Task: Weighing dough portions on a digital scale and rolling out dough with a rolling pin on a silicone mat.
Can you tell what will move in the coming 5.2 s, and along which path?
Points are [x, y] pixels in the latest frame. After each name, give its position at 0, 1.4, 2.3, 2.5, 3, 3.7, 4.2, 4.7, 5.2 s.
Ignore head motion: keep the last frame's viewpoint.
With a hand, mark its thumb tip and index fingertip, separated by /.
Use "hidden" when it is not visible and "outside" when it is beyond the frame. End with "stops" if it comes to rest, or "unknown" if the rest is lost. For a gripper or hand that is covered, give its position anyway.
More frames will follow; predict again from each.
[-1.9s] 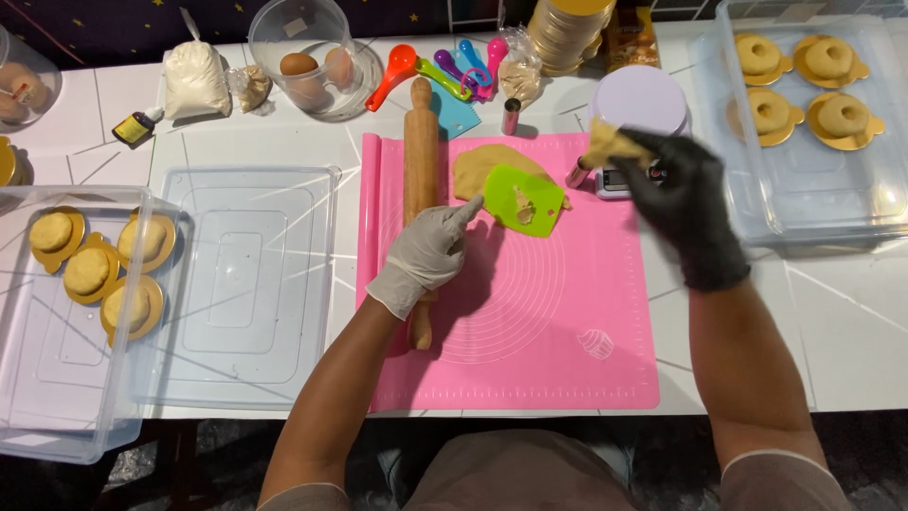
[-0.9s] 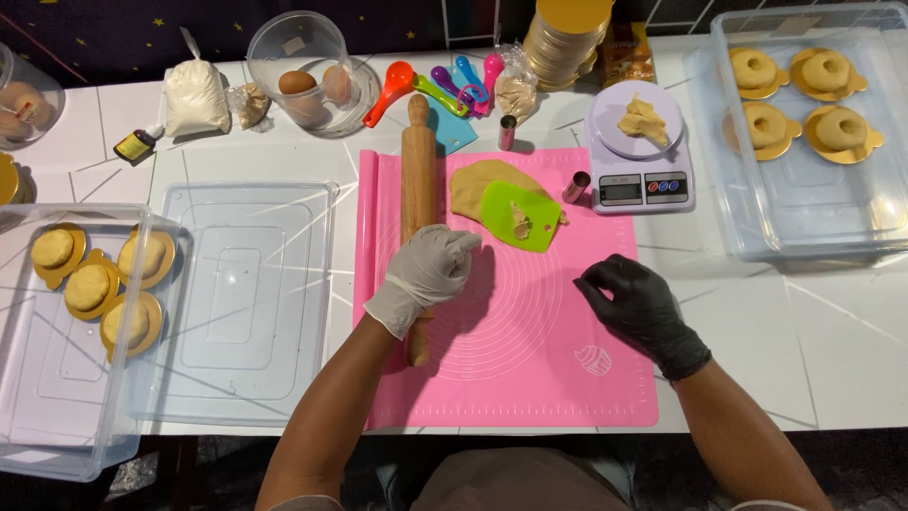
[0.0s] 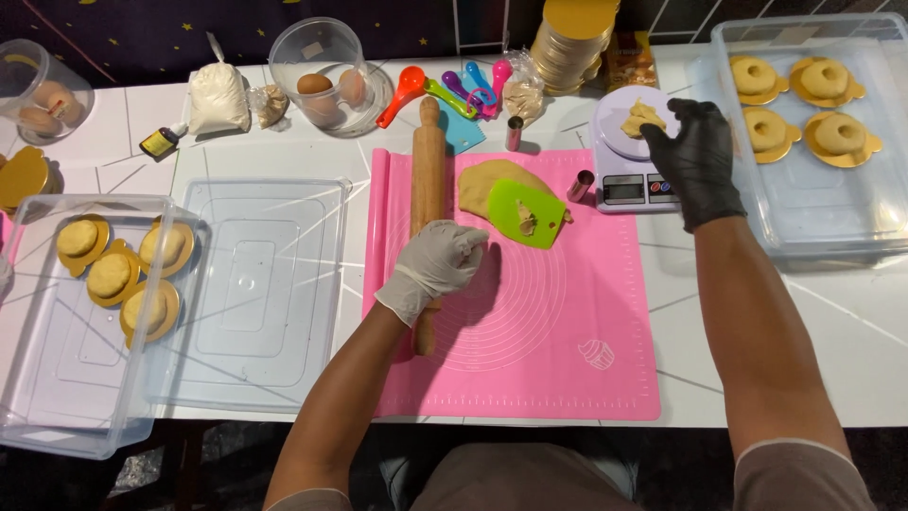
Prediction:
small dough portion: [643, 121] hidden [559, 280] [562, 279] [535, 297] stops
left hand: [478, 253]/[480, 252] [473, 277]/[485, 259] [474, 283]/[479, 266] [474, 286]/[479, 268] [474, 284]/[479, 269] [475, 284]/[481, 271] [499, 246]/[502, 221] [515, 240]/[509, 238] [504, 224]/[504, 219]
right hand: [652, 128]/[672, 107] [551, 308]/[545, 270] [556, 303]/[534, 279] [552, 295]/[541, 279] [528, 310]/[520, 275] [534, 234]/[543, 216] [517, 225]/[518, 216] [517, 241]/[520, 231] [543, 285]/[536, 278]

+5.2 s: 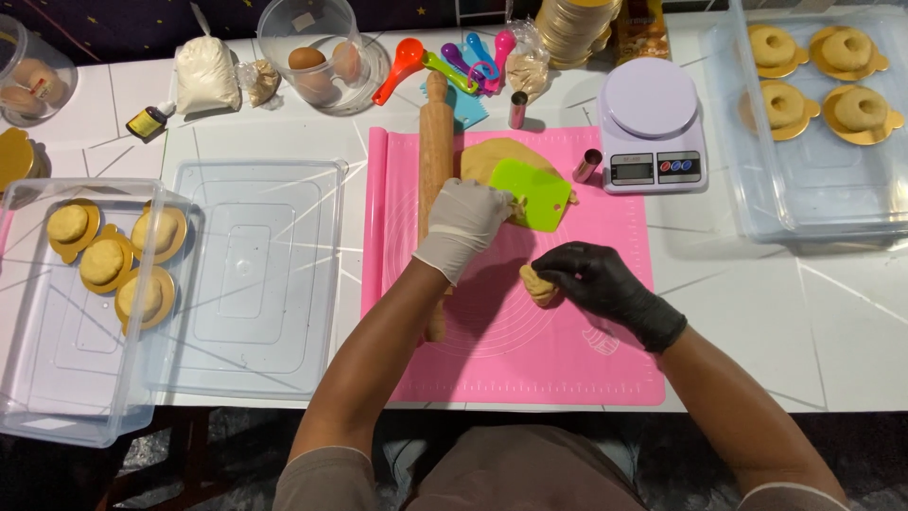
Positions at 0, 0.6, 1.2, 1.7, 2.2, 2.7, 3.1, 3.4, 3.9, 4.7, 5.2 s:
small dough portion: [538, 282] [536, 282] [667, 92] [662, 92] [662, 92] [662, 92] [662, 91] [675, 89] [565, 289] [549, 302] [539, 309]
left hand: [504, 209]/[505, 203] [505, 211]/[501, 200] [477, 244]/[476, 235] [478, 246]/[479, 232] [481, 248]/[480, 230] [484, 250]/[480, 229] [479, 251]/[479, 241] [480, 252]/[478, 240] [483, 251]/[484, 238] [475, 272]/[474, 245] [469, 242]/[407, 191]
right hand: [545, 272]/[538, 266] [530, 310]/[522, 266] [650, 105]/[669, 67] [618, 243]/[618, 238] [604, 273]/[608, 277] [627, 211]/[632, 206] [643, 103]/[663, 71] [670, 92]/[680, 72] [549, 303]/[543, 270] [536, 322]/[520, 284] [535, 333]/[521, 292]

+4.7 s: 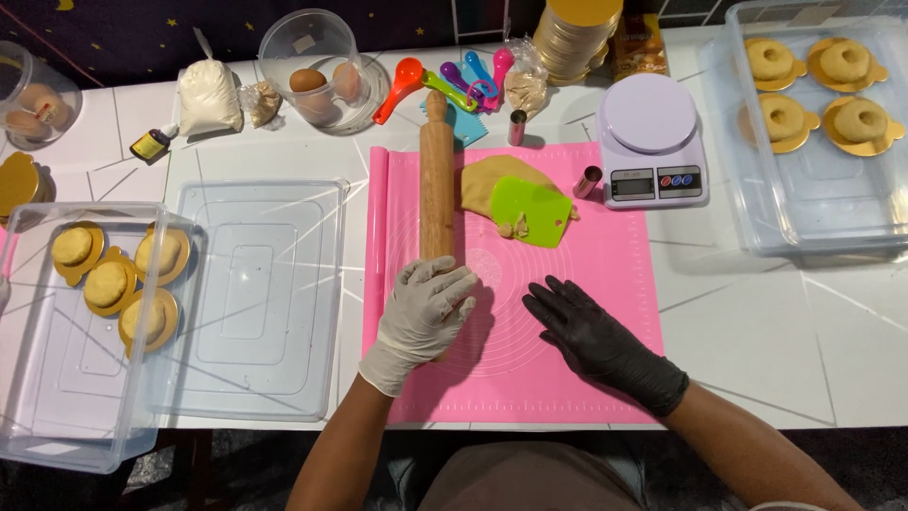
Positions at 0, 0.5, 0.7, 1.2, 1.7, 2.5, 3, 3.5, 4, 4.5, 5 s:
wooden rolling pin: [437, 223] [437, 220] [425, 222] [500, 258] [572, 346] [556, 298] [559, 331] [551, 298] [555, 330] [553, 290] [556, 318]
left hand: [477, 289]/[476, 263] [472, 259]/[409, 208] [453, 252]/[429, 228] [432, 335]/[443, 256] [491, 373]/[478, 317] [466, 269]/[452, 288] [470, 333]/[457, 321] [467, 269]/[455, 273] [469, 328]/[457, 320] [466, 262]/[452, 269] [471, 307]/[459, 304]
right hand: [540, 338]/[523, 300] [539, 350]/[525, 309] [550, 337]/[534, 308] [586, 287]/[590, 249] [667, 355]/[658, 315] [630, 278]/[652, 281] [637, 332]/[655, 310] [634, 274]/[644, 272] [640, 321]/[650, 304] [636, 247]/[645, 249] [635, 301]/[644, 291]

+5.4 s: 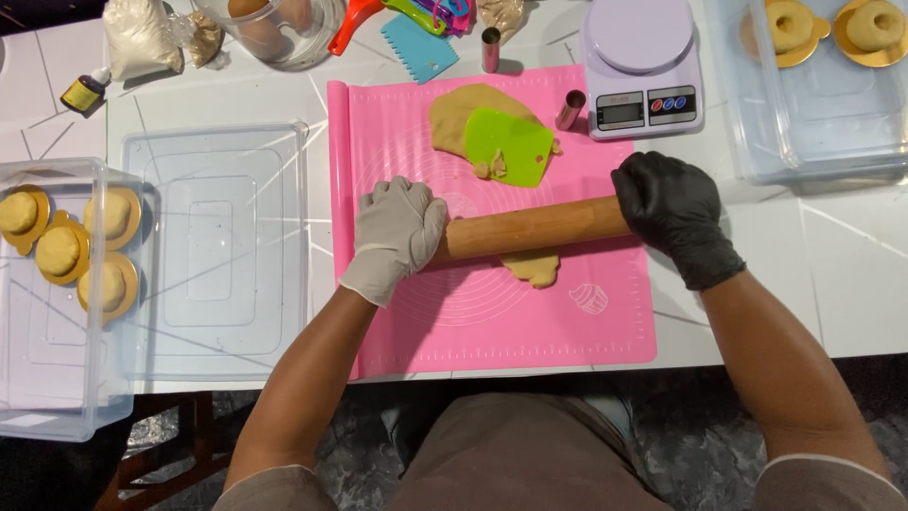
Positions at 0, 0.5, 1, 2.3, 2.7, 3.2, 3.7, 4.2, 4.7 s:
wooden rolling pin: [533, 229] [538, 245] [537, 251] [538, 231] [535, 231] [545, 286] [546, 316] [548, 250] [554, 278]
left hand: [442, 208]/[424, 213] [446, 226]/[430, 218] [452, 242]/[433, 229] [452, 203]/[432, 188] [451, 207]/[430, 199] [459, 305]/[451, 269] [460, 339]/[456, 298] [455, 231]/[440, 232] [460, 266]/[444, 265]
right hand: [619, 174]/[632, 182] [624, 212]/[638, 218] [623, 227]/[636, 224] [620, 186]/[627, 185] [617, 198]/[631, 202] [623, 296]/[641, 270] [631, 300]/[639, 278] [650, 179]/[658, 213] [651, 260]/[654, 244]

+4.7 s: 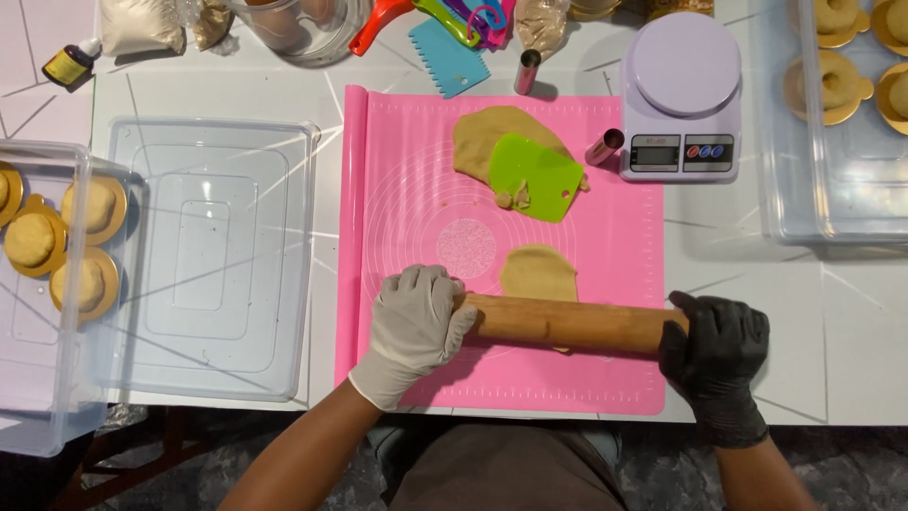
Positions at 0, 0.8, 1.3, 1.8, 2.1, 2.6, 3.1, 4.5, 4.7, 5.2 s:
wooden rolling pin: [570, 325] [564, 277] [561, 264] [561, 253] [560, 251] [557, 248] [566, 328] [566, 321] [565, 335] [558, 264]
left hand: [474, 304]/[455, 297] [468, 232]/[445, 238] [461, 195]/[445, 197] [456, 186]/[437, 183] [448, 179]/[433, 175] [452, 193]/[434, 183] [472, 336]/[454, 305] [476, 336]/[466, 294] [467, 350]/[461, 312] [456, 286]/[452, 232]
right hand: [673, 318]/[675, 298] [677, 232]/[685, 252] [668, 243]/[680, 254] [672, 221]/[682, 245] [677, 209]/[683, 240] [662, 212]/[673, 225] [660, 339]/[676, 306] [642, 344]/[663, 308] [641, 362]/[668, 328] [636, 299]/[656, 247]

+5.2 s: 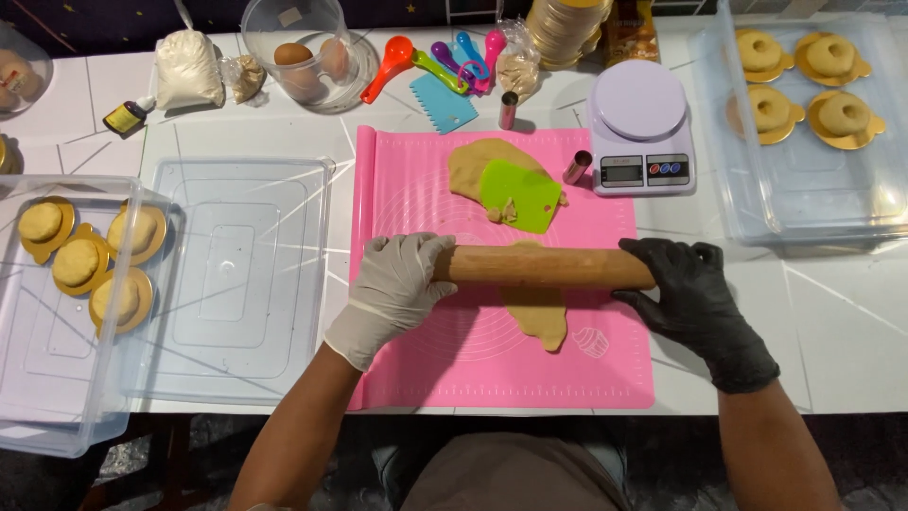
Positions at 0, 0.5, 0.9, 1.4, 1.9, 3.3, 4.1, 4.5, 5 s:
wooden rolling pin: [542, 267] [511, 285] [532, 249] [539, 249] [540, 276] [540, 247] [540, 300] [546, 308] [534, 247]
left hand: [453, 292]/[448, 243] [415, 291]/[426, 240] [441, 279]/[447, 224] [457, 275]/[463, 221] [462, 291]/[466, 253] [466, 277]/[465, 228] [469, 323]/[465, 295] [469, 329]/[463, 291] [467, 266]/[460, 218]
right hand: [615, 296]/[625, 247] [573, 323]/[579, 273] [603, 273]/[606, 226] [602, 277]/[605, 228] [605, 296]/[607, 255] [602, 267]/[601, 217] [606, 321]/[612, 281] [615, 321]/[616, 283] [594, 274]/[593, 225]

